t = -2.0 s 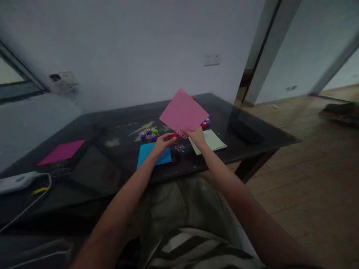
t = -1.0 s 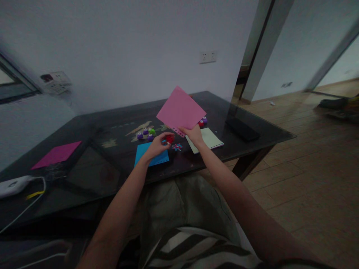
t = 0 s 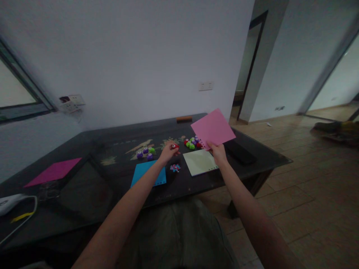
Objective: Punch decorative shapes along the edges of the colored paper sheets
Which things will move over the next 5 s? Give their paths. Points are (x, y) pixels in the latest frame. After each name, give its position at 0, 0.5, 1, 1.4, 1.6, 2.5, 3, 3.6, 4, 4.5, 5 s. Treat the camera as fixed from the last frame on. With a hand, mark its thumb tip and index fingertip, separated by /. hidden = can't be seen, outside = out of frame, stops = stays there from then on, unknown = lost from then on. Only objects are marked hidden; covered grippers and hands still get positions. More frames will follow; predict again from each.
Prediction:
light pink paper sheet: (214, 129) (210, 132) (209, 131) (207, 133) (202, 134) (195, 145) (201, 156) (201, 160) stops
red craft punch: (174, 148) (186, 143) stops
left hand: (178, 149)/(178, 147) (188, 148)/(187, 145) (187, 147)/(186, 143) (183, 147)/(184, 143) (174, 142)/(176, 140) (182, 150)/(183, 150) (191, 162)/(189, 157) (190, 165)/(188, 161) (191, 165)/(189, 164) (184, 159)/(184, 154) (187, 163)/(188, 157)
right hand: (206, 142)/(208, 140) (205, 145)/(206, 143) (204, 144)/(204, 143) (203, 146)/(203, 145) (200, 148)/(201, 147) (207, 145)/(207, 143) (210, 151)/(211, 148) (210, 155)/(211, 151) (211, 156)/(211, 153) (213, 153)/(212, 152) (214, 154)/(211, 152)

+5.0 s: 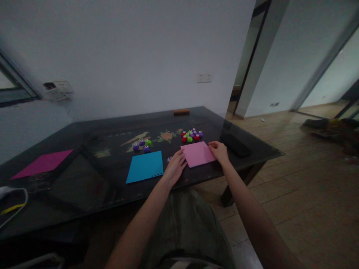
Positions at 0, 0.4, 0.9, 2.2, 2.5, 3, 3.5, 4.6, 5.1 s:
blue paper sheet: (146, 166) (146, 166) (146, 166) (145, 166) (145, 166) (146, 165) (143, 159) (140, 143) (124, 133)
left hand: (184, 155)/(186, 149) (185, 156)/(184, 149) (137, 146)/(138, 145) (145, 163)/(144, 154) (145, 163)/(143, 153) (145, 162)/(142, 152) (139, 151)/(138, 147) (142, 154)/(141, 150) (131, 146)/(130, 147)
right hand: (211, 147)/(208, 145) (211, 147)/(208, 146) (206, 141)/(205, 140) (154, 163)/(155, 152) (155, 161)/(154, 151) (158, 152)/(155, 150) (157, 147)/(156, 146) (154, 146)/(155, 144) (155, 140)/(156, 147)

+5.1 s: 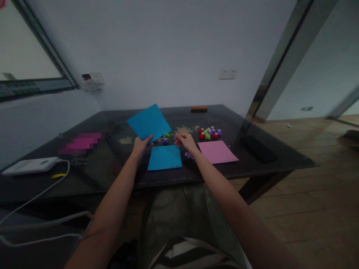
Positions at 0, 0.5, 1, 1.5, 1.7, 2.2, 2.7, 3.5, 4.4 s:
blue paper sheet: (149, 123) (147, 123) (148, 124) (148, 124) (148, 123) (150, 124) (163, 123) (172, 124) (174, 124)
purple craft punch: (165, 142) (165, 142) (163, 141) (167, 139) (168, 138) (173, 136) (188, 137) stops
left hand: (153, 136)/(151, 137) (151, 135)/(150, 135) (152, 135)/(150, 136) (152, 135)/(152, 136) (152, 135)/(151, 136) (154, 136)/(152, 136) (168, 136)/(166, 135) (177, 138)/(175, 136) (179, 139)/(176, 137)
right hand: (175, 133)/(175, 140) (170, 140)/(170, 140) (159, 141)/(167, 136) (164, 141)/(169, 137) (166, 141)/(171, 137) (169, 140)/(172, 136) (185, 142)/(187, 135) (186, 141)/(187, 137) (186, 141)/(189, 137)

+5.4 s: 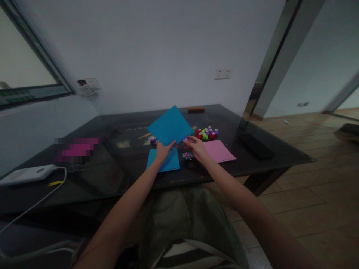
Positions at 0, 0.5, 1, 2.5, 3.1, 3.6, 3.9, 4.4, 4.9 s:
blue paper sheet: (171, 126) (170, 125) (171, 126) (174, 133) (173, 133) (173, 133) (172, 133) (173, 139) (175, 145)
purple craft punch: (186, 141) (185, 141) (185, 141) (182, 144) (193, 141) (191, 145) (191, 144) (190, 144) (181, 144)
left hand: (176, 141)/(173, 140) (175, 140)/(172, 137) (176, 140)/(172, 138) (177, 144)/(175, 141) (176, 144)/(173, 142) (175, 143)/(172, 142) (175, 143)/(172, 142) (174, 148)/(169, 140) (182, 147)/(180, 141)
right hand: (184, 141)/(186, 139) (183, 142)/(186, 138) (183, 144)/(185, 139) (182, 149)/(181, 142) (192, 146)/(191, 139) (190, 147)/(190, 143) (190, 148)/(189, 143) (190, 147)/(188, 142) (186, 146)/(179, 141)

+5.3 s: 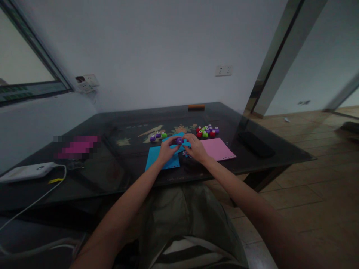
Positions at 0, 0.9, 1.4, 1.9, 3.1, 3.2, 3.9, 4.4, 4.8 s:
right hand: (185, 145)/(180, 139) (184, 145)/(179, 142) (183, 146)/(179, 143) (182, 147)/(178, 143) (182, 144)/(181, 143) (182, 144)/(180, 145) stops

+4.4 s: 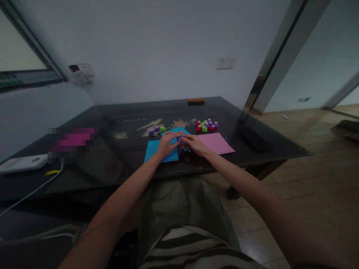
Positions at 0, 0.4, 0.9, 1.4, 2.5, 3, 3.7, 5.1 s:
purple craft punch: (179, 139) (179, 138) (180, 137) (182, 138) (184, 134) (185, 135) (186, 135) (181, 133)
right hand: (181, 138)/(179, 140) (181, 137)/(178, 140) (181, 137)/(180, 141) (184, 135)/(180, 137) (185, 136)/(184, 132) (186, 135)/(185, 134) (187, 135)/(186, 134) (184, 139)/(182, 127)

